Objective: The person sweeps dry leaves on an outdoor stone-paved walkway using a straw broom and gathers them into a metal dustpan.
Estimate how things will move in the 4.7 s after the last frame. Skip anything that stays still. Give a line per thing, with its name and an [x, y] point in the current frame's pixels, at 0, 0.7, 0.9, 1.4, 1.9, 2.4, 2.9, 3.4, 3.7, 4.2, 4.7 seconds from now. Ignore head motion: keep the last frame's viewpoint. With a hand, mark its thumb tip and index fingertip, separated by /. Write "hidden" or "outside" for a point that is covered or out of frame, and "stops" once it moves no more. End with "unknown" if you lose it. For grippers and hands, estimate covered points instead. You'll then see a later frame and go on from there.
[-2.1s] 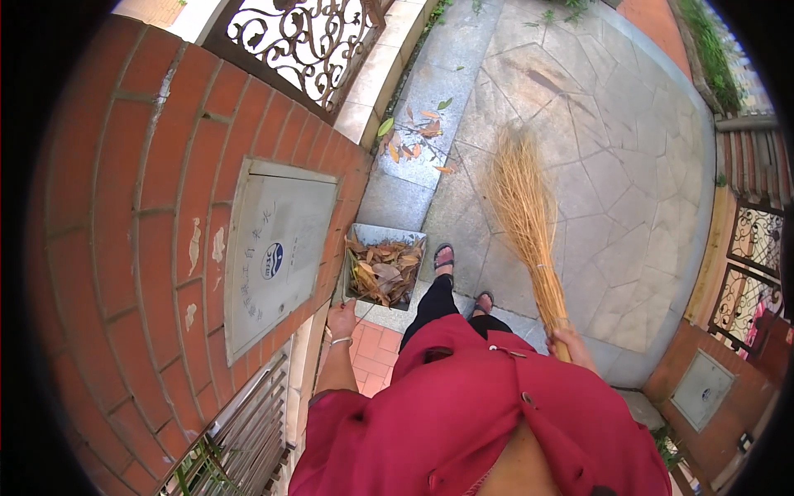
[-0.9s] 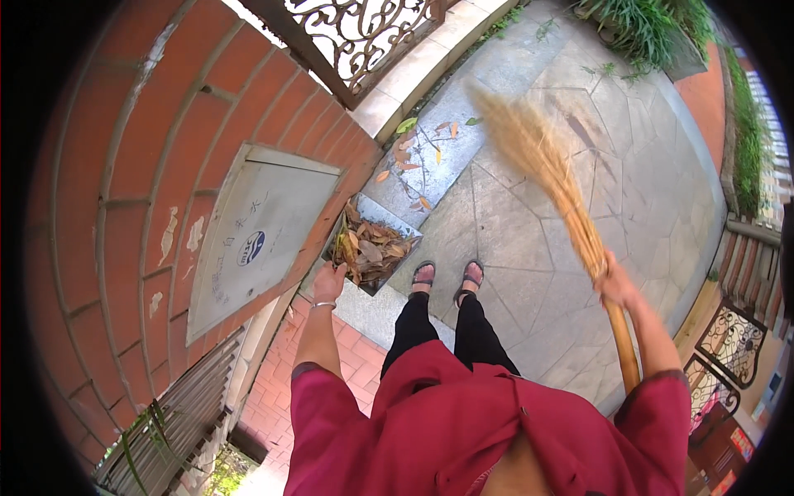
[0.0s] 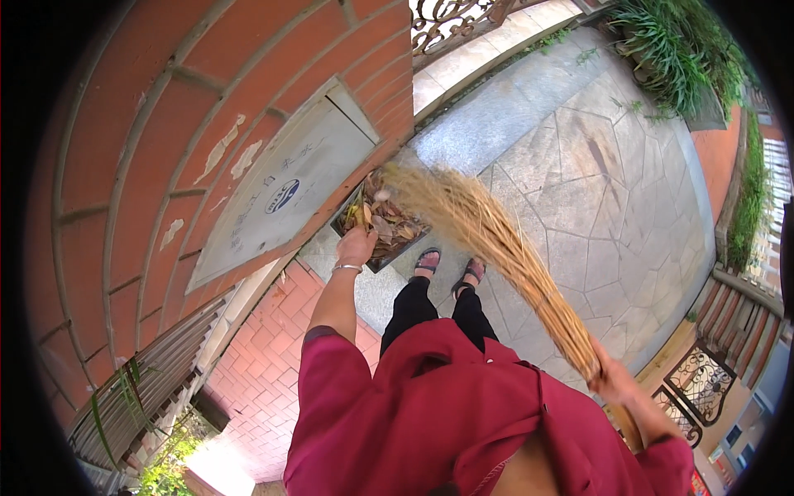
straw broom: [519, 267] [507, 264] [476, 278] [478, 274] [533, 258] [481, 299] [580, 305] [512, 359] [574, 341] [457, 385] [461, 346]
metal dustpan with wire handle: [382, 221] [377, 221] [365, 231] [349, 235] [355, 236] [351, 244] [367, 273] [367, 293] [363, 299] [356, 308] [347, 313]
left hand: [375, 233]/[364, 236] [373, 236]/[361, 240] [368, 244]/[360, 248] [340, 279]/[330, 290] [353, 264]/[346, 268] [354, 259]/[347, 262] [352, 294]/[344, 295] [351, 302]/[342, 301] [346, 313]/[338, 314] [345, 315]/[336, 316] [334, 318]/[328, 322]
right hand: [591, 384]/[595, 337] [569, 365]/[571, 320] [573, 385]/[564, 343] [615, 408]/[604, 366] [602, 406]/[610, 357] [557, 430]/[567, 391] [574, 379]/[588, 353] [533, 461]/[547, 432] [559, 396]/[575, 375] [495, 468]/[503, 452] [488, 423]/[495, 393]

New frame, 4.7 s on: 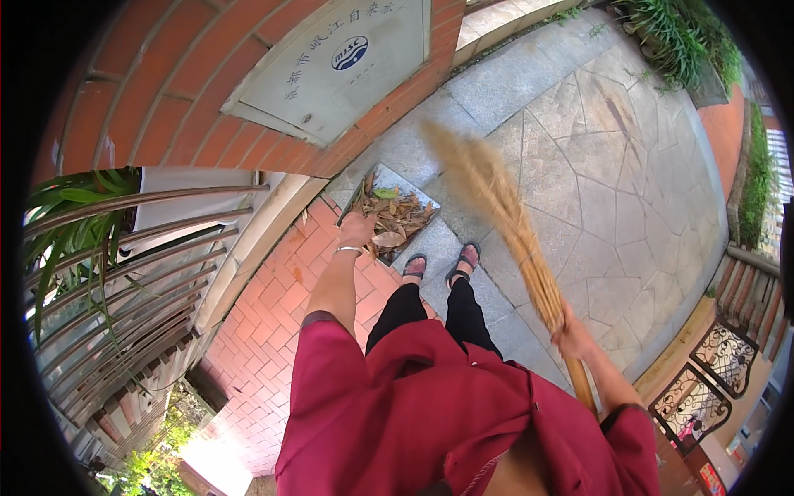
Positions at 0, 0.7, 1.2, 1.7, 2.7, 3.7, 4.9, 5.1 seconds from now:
straw broom: [524, 242] [515, 295] [451, 340] [388, 350] [309, 357] [333, 363] [248, 425] [236, 419]
metal dustpan with wire handle: [390, 213] [343, 270] [301, 339] [280, 336] [251, 328] [257, 386] [313, 465] [308, 465]
left hand: [375, 216]/[365, 227] [310, 311]/[306, 320] [265, 353]/[263, 357] [261, 353]/[261, 357] [242, 337]/[243, 339] [262, 426]/[268, 431] [329, 486]/[335, 485] [323, 485]/[329, 484]
right hand: [560, 341]/[565, 300] [526, 406]/[542, 370] [477, 433]/[490, 404] [433, 443]/[438, 417] [365, 455]/[371, 429] [397, 443]/[397, 416] [269, 429]/[264, 419] [255, 423]/[247, 410]

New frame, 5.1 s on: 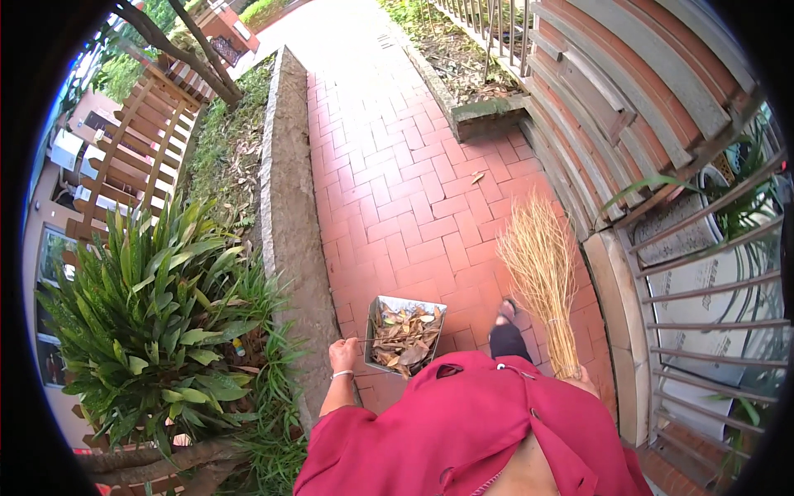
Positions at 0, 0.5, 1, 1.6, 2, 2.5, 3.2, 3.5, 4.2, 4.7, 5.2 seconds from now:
straw broom: [548, 291] [548, 232] [551, 181] [514, 185] [499, 165] [446, 114] [396, 59] [386, 40] [360, 17] [357, 3] outside
metal dustpan with wire handle: [404, 336] [411, 250] [423, 204] [414, 193] [407, 185] [383, 172] [344, 121] [343, 90] [332, 63] [328, 37] [323, 24]
left hand: [353, 339]/[351, 348] [358, 264]/[350, 279] [401, 211]/[392, 220] [407, 201]/[403, 209] [388, 201]/[382, 212] [352, 189]/[349, 201] [314, 130]/[311, 132] [316, 89]/[314, 91] [301, 70]/[299, 72] [306, 41]/[304, 43] [298, 29]/[298, 29]
right hand: [564, 380]/[574, 362] [580, 307]/[587, 292] [583, 249]/[588, 224] [590, 243]/[594, 219] [559, 213]/[570, 203] [496, 135]/[504, 137] [411, 66]/[422, 72] [394, 46]/[404, 51] [369, 18]/[378, 23] [360, 3]/[369, 8] outside

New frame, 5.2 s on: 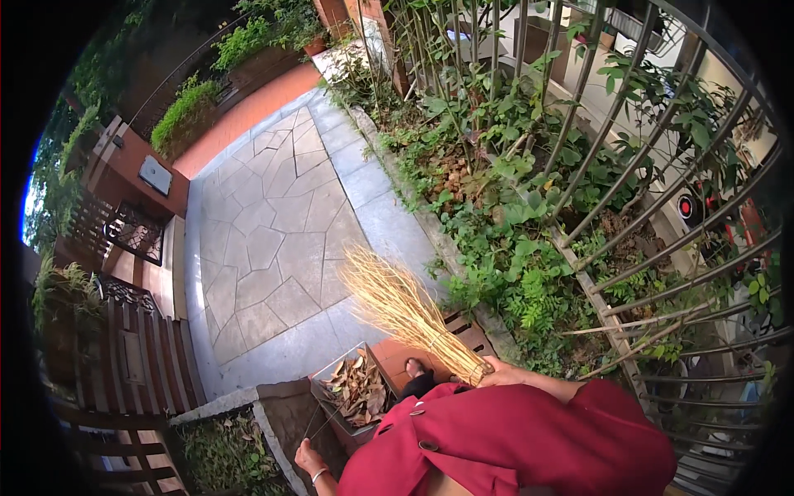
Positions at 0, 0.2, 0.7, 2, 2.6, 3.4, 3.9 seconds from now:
straw broom: [422, 325] [399, 297] [369, 225] [309, 142] [301, 123] [282, 176] [279, 172]
metal dustpan with wire handle: [356, 391] [338, 365] [314, 324] [252, 213] [251, 156] [287, 125] [308, 131]
left hand: [306, 440]/[310, 449] [297, 407]/[299, 416] [282, 354]/[287, 362] [228, 225]/[228, 231] [227, 160]/[226, 166] [269, 112]/[267, 116] [300, 117]/[298, 118]
right hand: [477, 384]/[475, 361] [456, 350]/[456, 331] [409, 260]/[416, 251] [317, 159]/[330, 158] [291, 140]/[306, 144] [220, 191]/[231, 201] [231, 174]/[242, 184]

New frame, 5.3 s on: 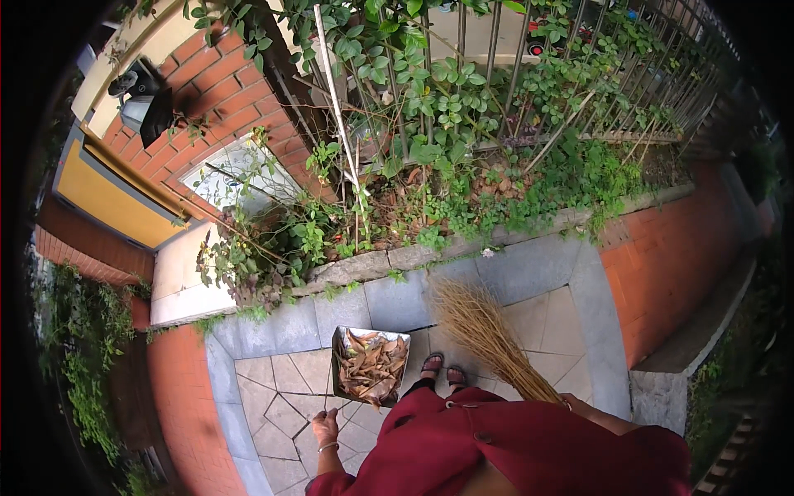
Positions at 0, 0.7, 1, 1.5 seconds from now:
straw broom: [499, 350] [353, 376] [280, 406] [209, 427]
metal dustpan with wire handle: [370, 366] [331, 472] outside outside
left hand: [333, 409]/[332, 416] outside outside outside
right hand: [549, 420]/[555, 398] [435, 396]/[426, 377] [334, 397]/[330, 380] [224, 406]/[224, 397]

